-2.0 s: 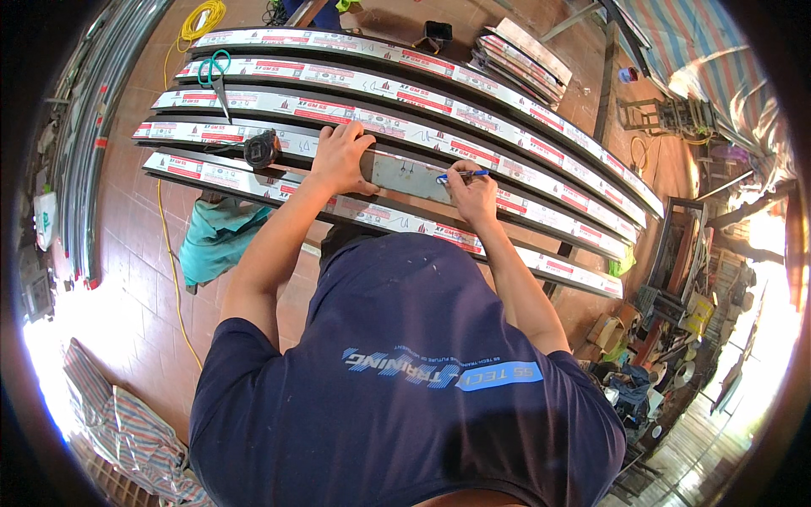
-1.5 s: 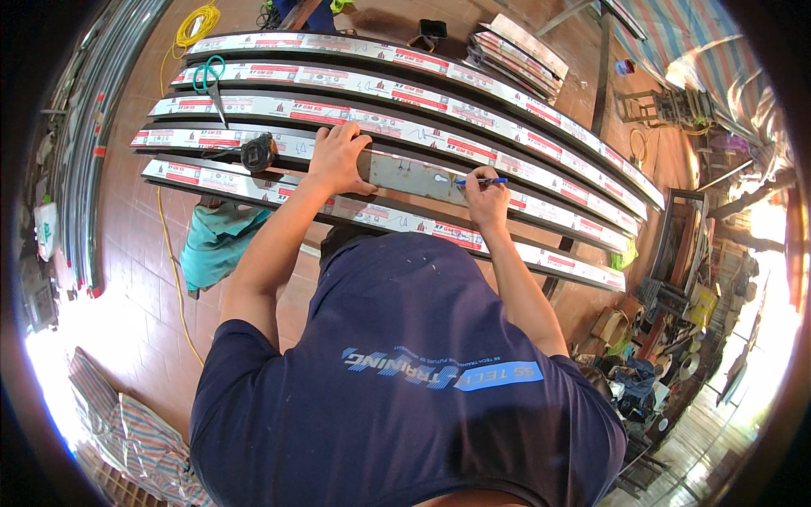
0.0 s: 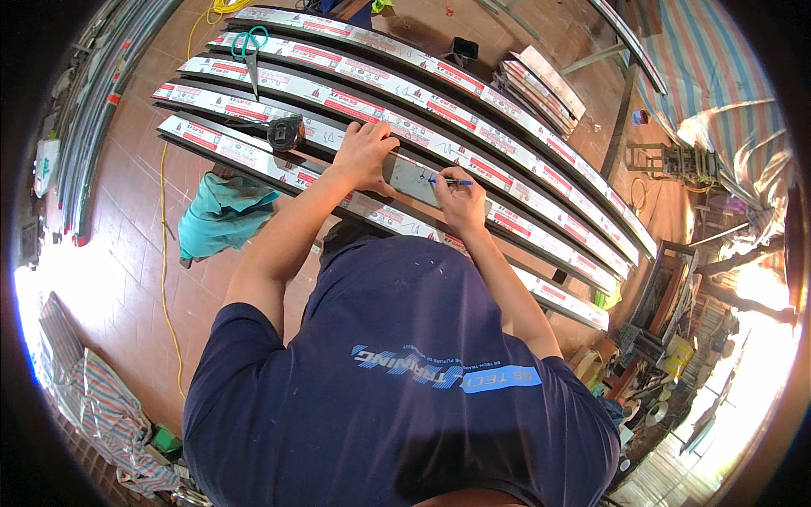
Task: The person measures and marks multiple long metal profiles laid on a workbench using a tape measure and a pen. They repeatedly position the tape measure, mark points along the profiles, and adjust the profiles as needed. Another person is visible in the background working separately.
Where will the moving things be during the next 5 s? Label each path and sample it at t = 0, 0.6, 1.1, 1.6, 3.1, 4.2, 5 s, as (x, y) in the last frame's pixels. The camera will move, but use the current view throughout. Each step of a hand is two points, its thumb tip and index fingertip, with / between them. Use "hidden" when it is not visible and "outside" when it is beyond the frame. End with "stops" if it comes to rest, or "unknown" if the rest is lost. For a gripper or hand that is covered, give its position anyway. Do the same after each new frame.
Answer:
blue pen: (452, 183) (444, 179) (443, 174) (470, 181) (495, 208) stops
rectangular metal marking template: (423, 183) (422, 183) (424, 183) (428, 185) (436, 193) (424, 193) (423, 188)
black tape measure: (286, 133) (286, 133) (286, 133) (286, 133) (286, 133) (285, 127) (342, 85)
left hand: (386, 191)/(395, 145) (386, 191)/(395, 146) (387, 193)/(394, 147) (388, 190)/(394, 146) (381, 191)/(382, 148) (296, 134)/(272, 115) (345, 166)/(363, 136)
right hand: (438, 176)/(441, 176) (431, 175)/(433, 172) (427, 173)/(430, 172) (454, 170)/(456, 168) (473, 233)/(492, 205) stops

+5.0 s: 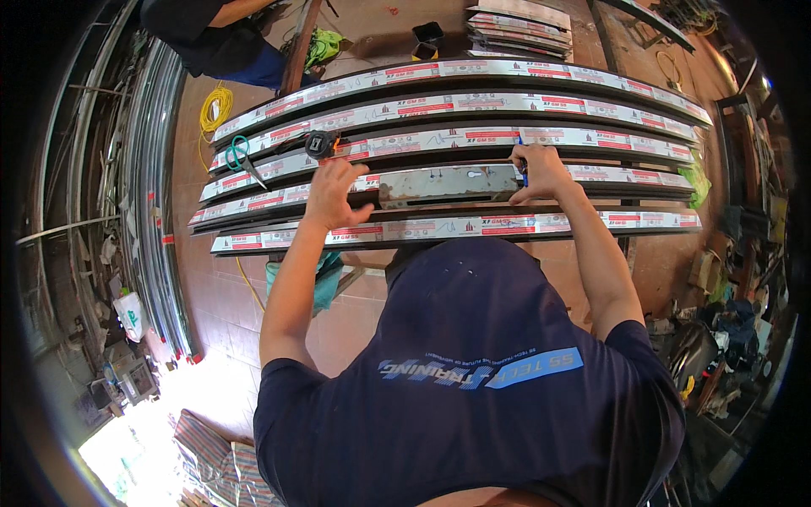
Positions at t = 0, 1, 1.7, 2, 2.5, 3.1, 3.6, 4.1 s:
blue pen: (522, 164) (538, 164) (437, 179) (431, 181) (435, 174) (502, 172) (505, 165) (523, 155)
long metal profile with white and red film: (435, 184) (437, 183) (415, 186) (412, 186) (416, 185) (431, 181) stops
left hand: (367, 204)/(364, 172) (356, 205)/(359, 189) (395, 206)/(393, 175) (396, 205)/(391, 178) (393, 205)/(389, 178) (393, 202)/(388, 179) (395, 202)/(386, 181) (391, 199)/(383, 175)
right hand: (515, 202)/(521, 167) (515, 171)/(520, 153) (421, 184)/(422, 175) (418, 186)/(417, 179) (423, 177)/(427, 173) (486, 175)/(494, 172) (492, 163)/(495, 162) (506, 186)/(509, 157)

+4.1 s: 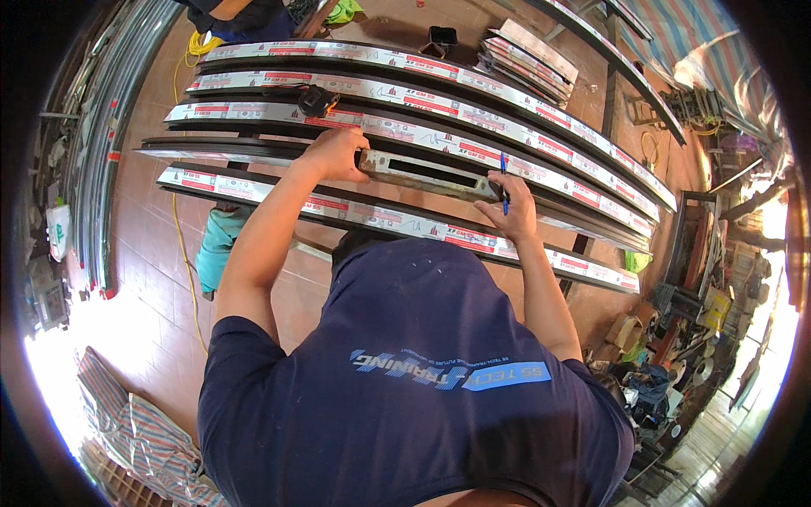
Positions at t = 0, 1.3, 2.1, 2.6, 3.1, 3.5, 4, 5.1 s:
blue pen: (504, 181) (495, 188) (488, 198) (477, 202) (482, 201) (481, 196) (484, 197) (478, 193)
left hand: (362, 181)/(362, 155) (352, 198)/(379, 153) stops
right hand: (478, 204)/(491, 178) (483, 225)/(486, 185) (479, 195)/(477, 191) (463, 197)/(465, 197) (471, 199)/(472, 197) (471, 193)/(471, 195) (473, 192)/(473, 193) (466, 190)/(468, 193)

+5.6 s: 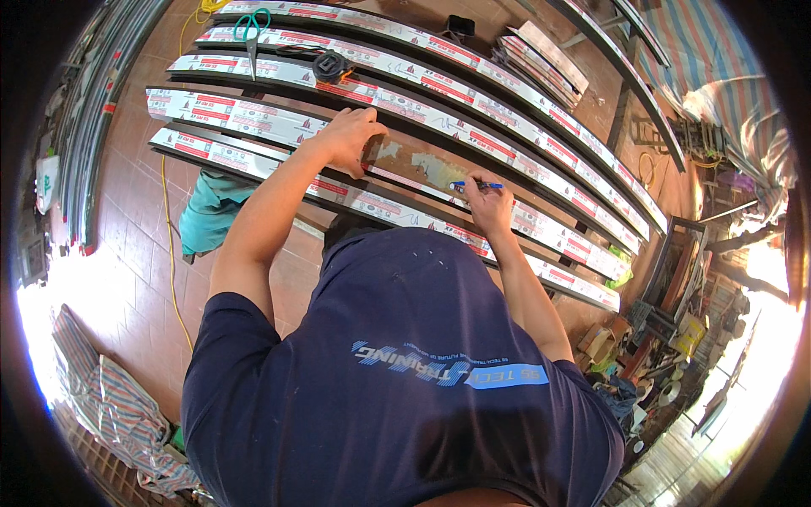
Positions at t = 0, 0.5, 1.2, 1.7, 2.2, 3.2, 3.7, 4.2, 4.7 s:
blue pen: (479, 185) (497, 188) (490, 192) (455, 178) (450, 173) (439, 170) (453, 177) (471, 200) (458, 191)
left hand: (354, 175)/(384, 135) (353, 176)/(384, 135) (354, 175)/(384, 135) (355, 176)/(384, 138) (356, 176)/(385, 136) (355, 181)/(386, 140) (360, 174)/(384, 137) (338, 100)/(328, 60) (325, 105)/(334, 66)
right hand: (467, 179)/(468, 179) (485, 180)/(484, 182) (478, 188)/(480, 190) (440, 175)/(443, 172) (435, 171)/(439, 168) (425, 168)/(428, 169) (437, 172)/(437, 163) (456, 189)/(454, 189) (438, 186)/(448, 183)

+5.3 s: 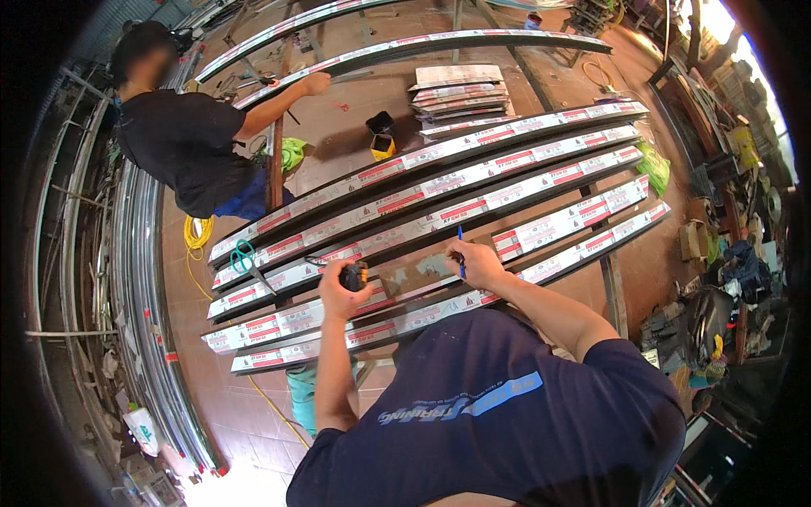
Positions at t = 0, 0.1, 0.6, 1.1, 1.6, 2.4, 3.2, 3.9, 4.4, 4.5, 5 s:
black tape measure: (352, 276) (368, 280) (377, 291) (370, 291) (368, 290) (368, 291) (369, 290) (372, 288) stops
left hand: (369, 284)/(351, 266) (384, 286)/(365, 269) (391, 298)/(371, 280) (385, 293)/(366, 280) (380, 291)/(364, 279) (379, 290)/(364, 279) (380, 289)/(364, 278) (384, 289)/(368, 278) stops

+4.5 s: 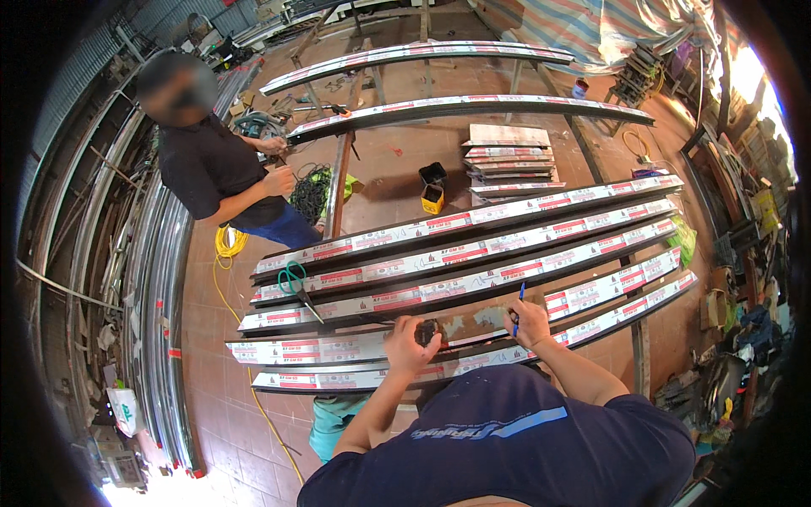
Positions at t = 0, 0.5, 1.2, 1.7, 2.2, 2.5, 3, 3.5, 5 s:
blue pen: (518, 309) (519, 309) (520, 307) (532, 230) (542, 181) (538, 162) (517, 122) (505, 102) hidden
rectangular metal marking template: (483, 321) (482, 321) (484, 320) (503, 313) stops
long metal profile with white and red film: (466, 103) (466, 103) (466, 103) (466, 103) (466, 103) (466, 103) (469, 116) (451, 121) (437, 118)
left hand: (437, 335)/(422, 322) (438, 336)/(422, 322) (439, 335)/(423, 321) (433, 338)/(419, 321) (440, 267)/(423, 257) (466, 248)/(451, 234) (468, 253)/(455, 238) (469, 258)/(454, 242) (475, 250)/(461, 234)
right hand: (505, 316)/(512, 311) (507, 315)/(513, 311) (506, 315)/(512, 310) (520, 239)/(523, 233) (533, 191)/(536, 181) (529, 172)/(533, 160) (509, 124)/(515, 107) (498, 120)/(498, 97) (505, 122)/(504, 105)

